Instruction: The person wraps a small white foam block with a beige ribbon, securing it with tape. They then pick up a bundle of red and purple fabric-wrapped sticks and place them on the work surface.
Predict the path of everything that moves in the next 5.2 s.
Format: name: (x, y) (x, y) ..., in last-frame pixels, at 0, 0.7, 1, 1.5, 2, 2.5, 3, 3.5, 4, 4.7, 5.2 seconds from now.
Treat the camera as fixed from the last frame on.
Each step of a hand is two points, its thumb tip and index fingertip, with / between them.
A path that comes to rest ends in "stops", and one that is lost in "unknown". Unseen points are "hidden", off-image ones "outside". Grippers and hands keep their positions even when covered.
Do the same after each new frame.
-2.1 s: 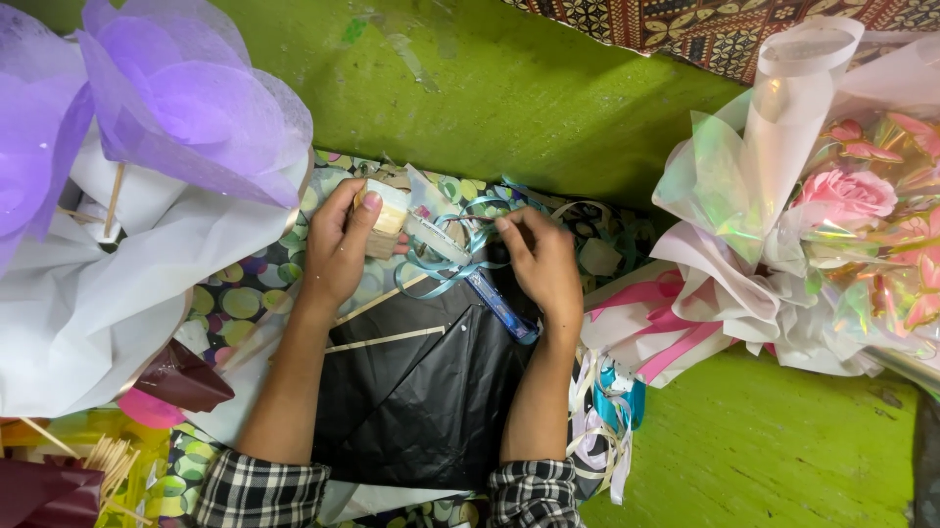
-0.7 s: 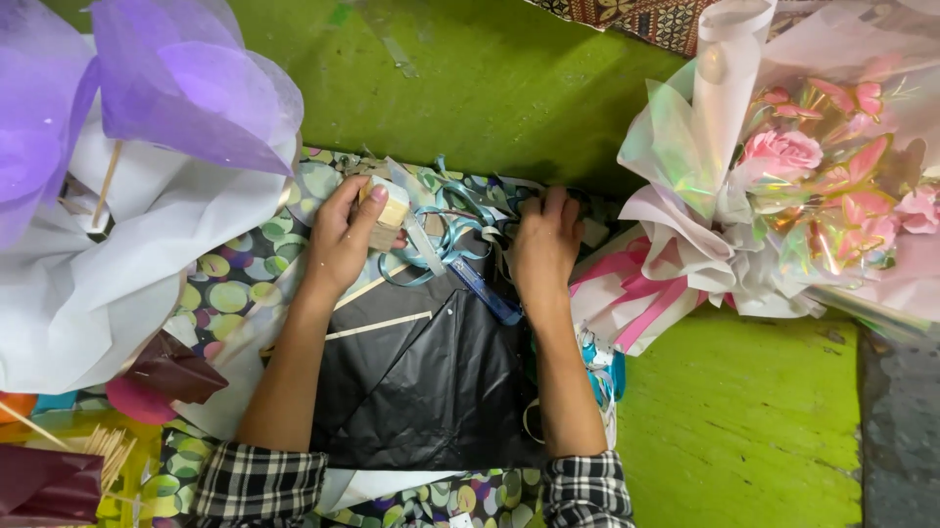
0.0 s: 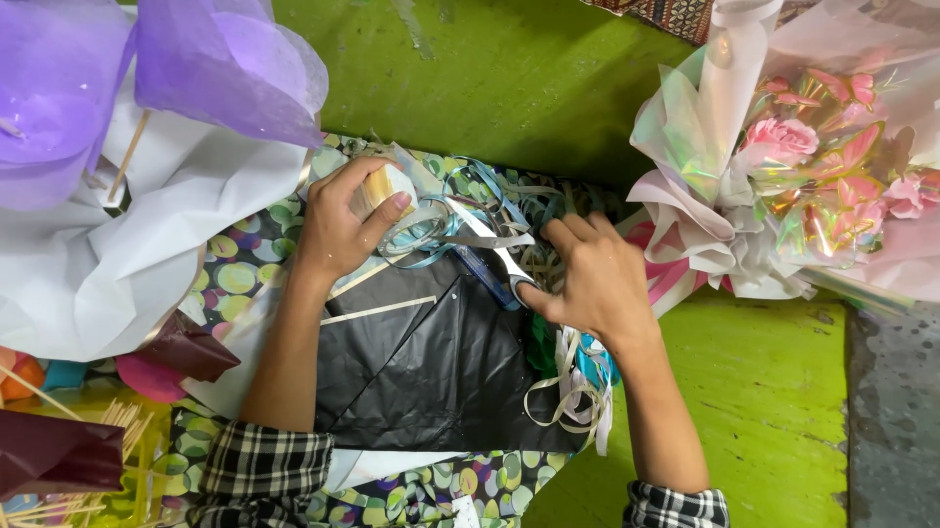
white foam block wrapped in beige ribbon: (385, 192) (385, 195) (376, 189) (370, 195) (365, 198) (354, 192) (363, 195) (395, 204) (438, 207) (428, 225) (445, 223)
black-handled scissors: (498, 246) (483, 258) (503, 244) (505, 252) stops
left hand: (404, 194)/(398, 171) (397, 186)/(399, 170) (347, 157)/(376, 133) (370, 180)/(372, 159) (382, 188)/(367, 168) (368, 166)/(357, 156) (379, 182)/(359, 153) (399, 180)/(394, 169) (462, 253)/(441, 172) (450, 248)/(440, 196) (450, 225)/(454, 194)
right hand: (524, 284)/(549, 251) (506, 283)/(520, 269) (518, 274)/(532, 260) (523, 281)/(538, 268) (519, 288)/(531, 276) (517, 272)/(524, 266) (452, 194)/(450, 207) (393, 261)/(422, 235) (466, 223)/(439, 217) (455, 228)/(419, 221) (464, 212)/(435, 203)

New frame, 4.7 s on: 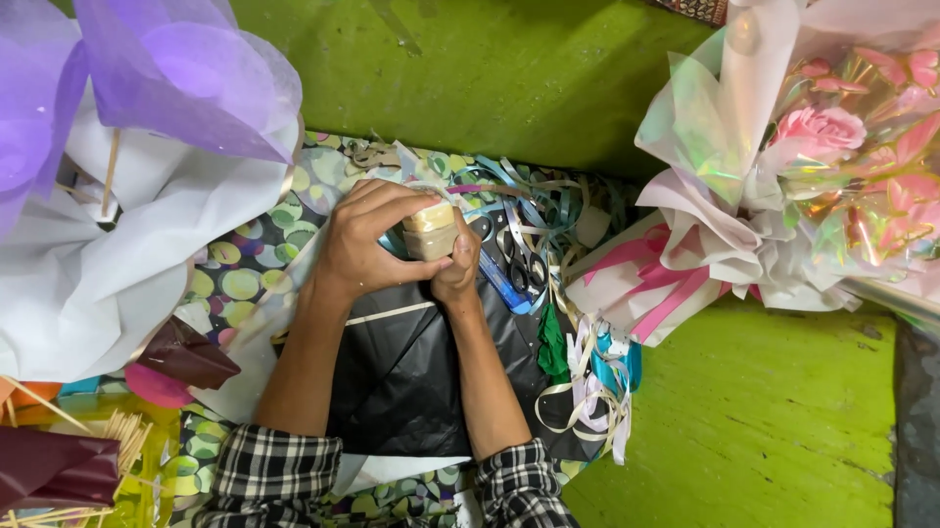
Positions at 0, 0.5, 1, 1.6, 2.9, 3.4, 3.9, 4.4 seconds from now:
white foam block wrapped in beige ribbon: (430, 230) (448, 228) (457, 236) (458, 237) (433, 232) (439, 231) (432, 232) (444, 242)
left hand: (451, 254)/(439, 201) (450, 232)/(455, 199) (449, 219)/(461, 216) (457, 231)/(463, 218) (428, 203)/(424, 218) (433, 217)/(432, 214) (426, 208)/(429, 216) (439, 264)/(443, 208)
right hand: (459, 233)/(424, 225) (469, 215)/(440, 206) (478, 222)/(444, 214) (481, 228)/(445, 220) (449, 230)/(421, 214) (453, 227)/(427, 210) (461, 229)/(423, 212) (490, 238)/(443, 213)

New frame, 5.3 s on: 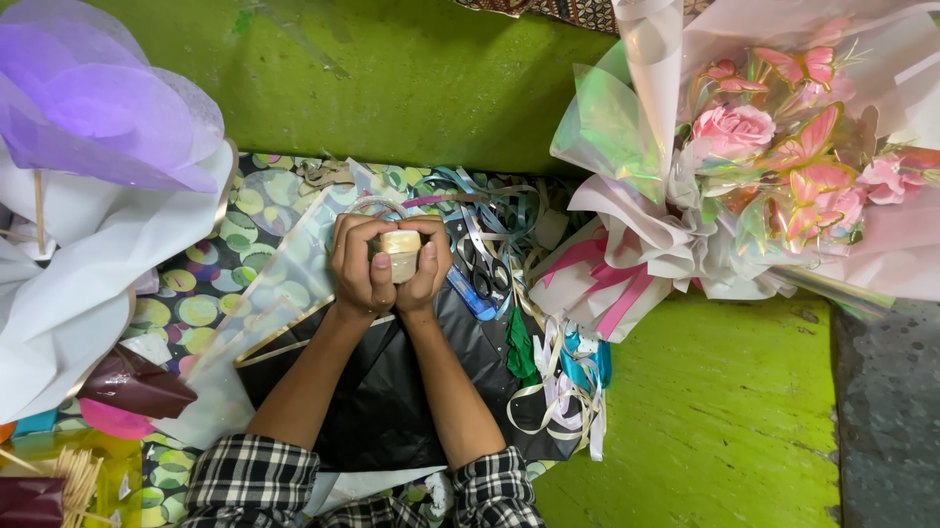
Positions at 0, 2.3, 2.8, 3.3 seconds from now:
white foam block wrapped in beige ribbon: (399, 255) (414, 339) stops
right hand: (432, 245)/(401, 229) (396, 358)/(421, 319) stops

